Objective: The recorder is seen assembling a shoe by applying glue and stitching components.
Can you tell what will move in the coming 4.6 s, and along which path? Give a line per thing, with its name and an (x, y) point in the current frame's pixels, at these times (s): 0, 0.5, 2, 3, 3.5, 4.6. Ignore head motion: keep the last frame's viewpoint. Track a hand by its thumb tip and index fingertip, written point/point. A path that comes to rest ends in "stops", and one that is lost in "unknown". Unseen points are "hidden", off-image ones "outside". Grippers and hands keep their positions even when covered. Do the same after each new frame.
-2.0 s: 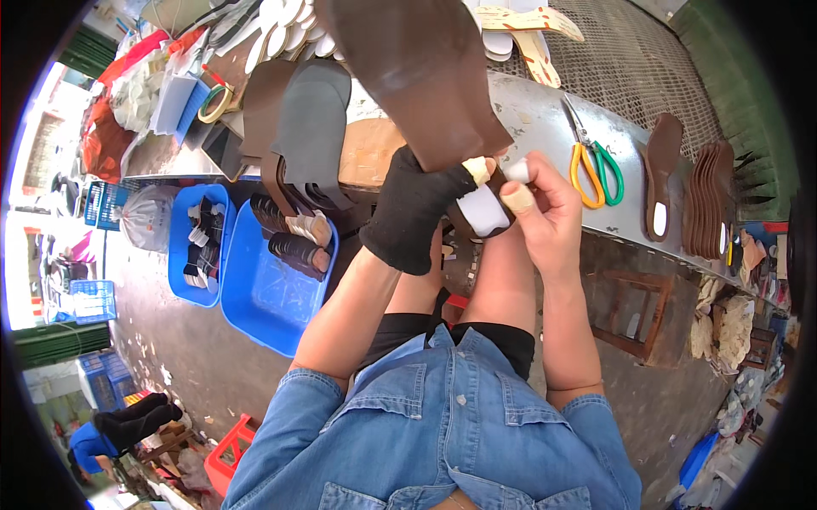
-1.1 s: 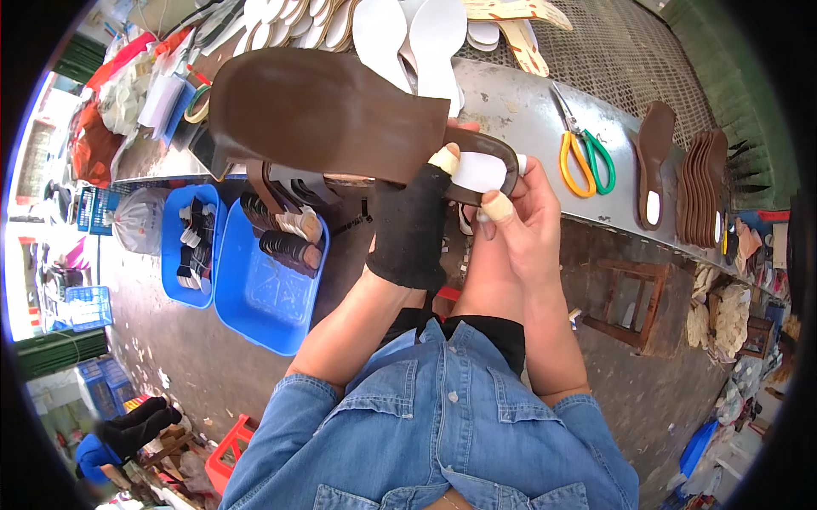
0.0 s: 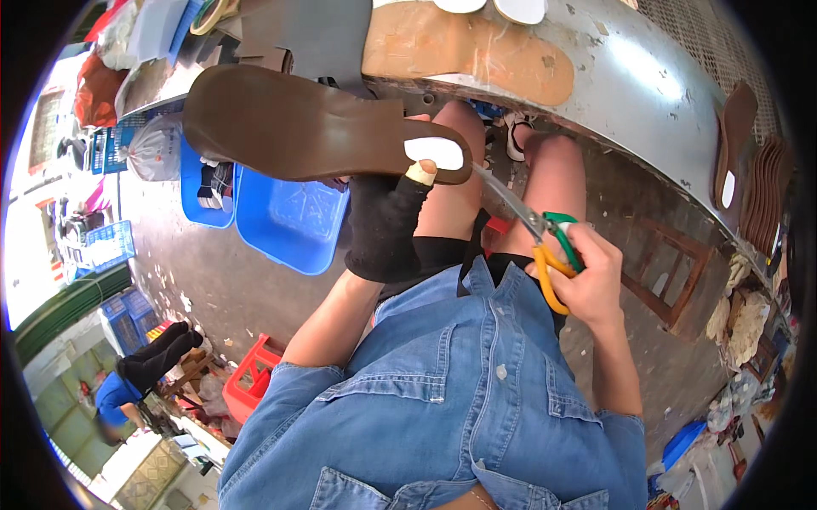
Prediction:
brown leather-covered insole: (329, 130) (335, 143) (348, 149) (380, 76) outside (542, 57)
yellow and green scissors: (539, 232) (522, 242) (531, 256) (653, 125) (716, 99) (716, 99)
left hand: (434, 158)/(423, 123) (440, 183)/(428, 160) (363, 218)/(400, 175) (440, 178)/(443, 117) (524, 78)/(532, 52) (549, 95)/(553, 63)
right hand: (544, 261)/(564, 237) (522, 275)/(544, 245) (528, 282)/(554, 243) (642, 151)/(672, 142) (584, 130)/(592, 102) (590, 92)/(583, 108)

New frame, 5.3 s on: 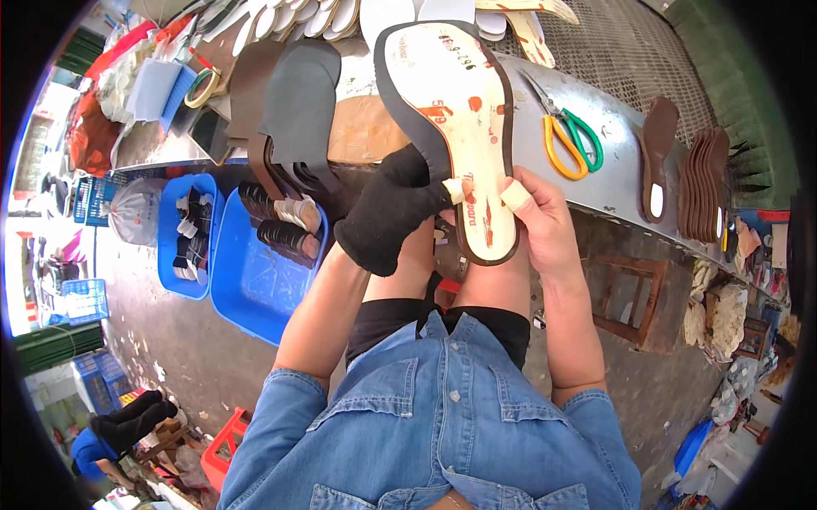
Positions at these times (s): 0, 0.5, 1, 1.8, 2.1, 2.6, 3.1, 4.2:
brown leather-covered insole: (462, 134) (512, 156) (526, 159) (490, 108) (490, 109) (487, 117) (479, 133) (479, 114)
left hand: (468, 186)/(467, 151) (485, 172)/(480, 165) (507, 183)/(490, 180) (474, 165)/(477, 132) (463, 165)/(475, 115) (464, 168)/(467, 117) (475, 169)/(476, 142) (457, 168)/(461, 117)
right hand: (508, 186)/(495, 196) (535, 145)/(513, 117) (553, 147)/(500, 125) (511, 129)/(527, 100) (494, 129)/(502, 123) (488, 145)/(496, 150) (465, 146)/(502, 123) (490, 126)/(496, 124)

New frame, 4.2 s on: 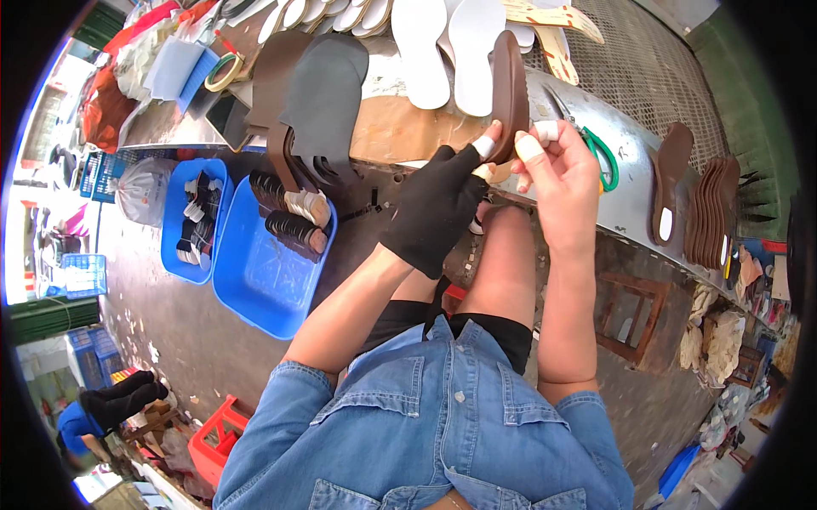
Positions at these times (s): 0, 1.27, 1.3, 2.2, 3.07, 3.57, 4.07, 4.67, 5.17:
brown leather-covered insole: (508, 127) (517, 129) (516, 129) (531, 176) (533, 172) (549, 165) (526, 163) (545, 166) (574, 184)
left hand: (481, 178)/(489, 128) (489, 164)/(488, 126) (490, 163)/(486, 126) (497, 206)/(502, 173) (496, 204)/(486, 204) (493, 216)/(487, 221) (481, 123)/(506, 136) (468, 132)/(489, 143) (521, 179)/(522, 188)
right hand: (519, 141)/(524, 138) (505, 150)/(515, 154) (504, 151)/(515, 156) (518, 145)/(536, 143) (558, 158)/(541, 140) (569, 160)/(548, 143) (533, 167)/(528, 144) (548, 160)/(524, 151) (572, 143)/(546, 131)

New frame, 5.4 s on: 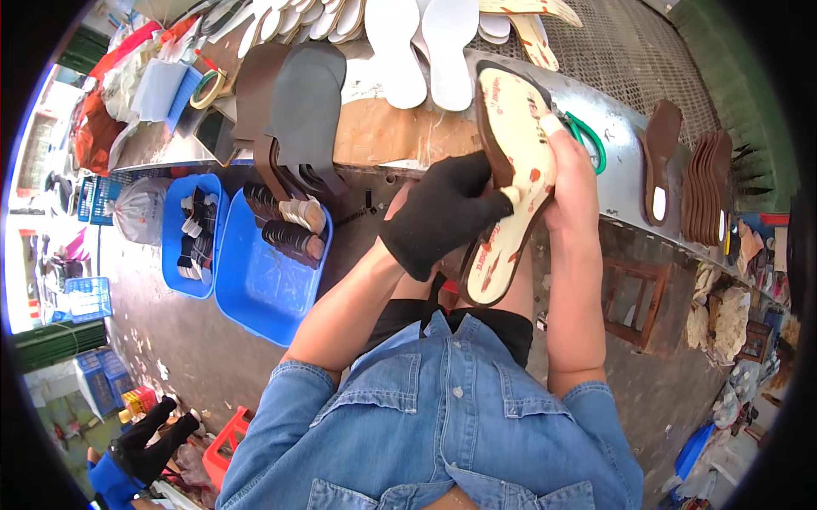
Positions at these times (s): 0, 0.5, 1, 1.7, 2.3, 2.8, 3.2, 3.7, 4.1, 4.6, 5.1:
brown leather-covered insole: (517, 172) (541, 133) (680, 143) (652, 121) stops
grey and brown leather piece: (306, 105) (306, 105) (306, 105) (311, 99) (303, 80) (489, 157) (490, 174) (298, 119) (298, 102) stops
grey and brown leather piece: hidden hidden hidden hidden hidden (500, 140) (504, 176) (640, 195) (476, 152) (422, 173) (462, 136)
white insole board with printed cream underside: (449, 46) (449, 46) (449, 46) (449, 46) (449, 46) (449, 46) (449, 46) (449, 46) (449, 46) (454, 27) (611, 137)
left hand: (500, 189)/(504, 173) (492, 177)/(496, 159) (430, 182)/(438, 175) (281, 96)/(264, 93) (275, 79)/(269, 74) (475, 183)/(474, 155) (469, 180)/(469, 160) (252, 89)/(253, 73) (481, 203)/(471, 111) (383, 156)/(400, 155) (416, 117)/(424, 95)
right hand: (546, 122)/(519, 116) (565, 153)/(512, 156) (650, 186)/(670, 178) (530, 184)/(531, 172) (489, 191)/(488, 174) (514, 169)/(532, 154) (518, 180)/(520, 166) (675, 210)/(668, 189) (497, 155)/(503, 141) (456, 60)/(474, 47) (643, 157)/(629, 121)

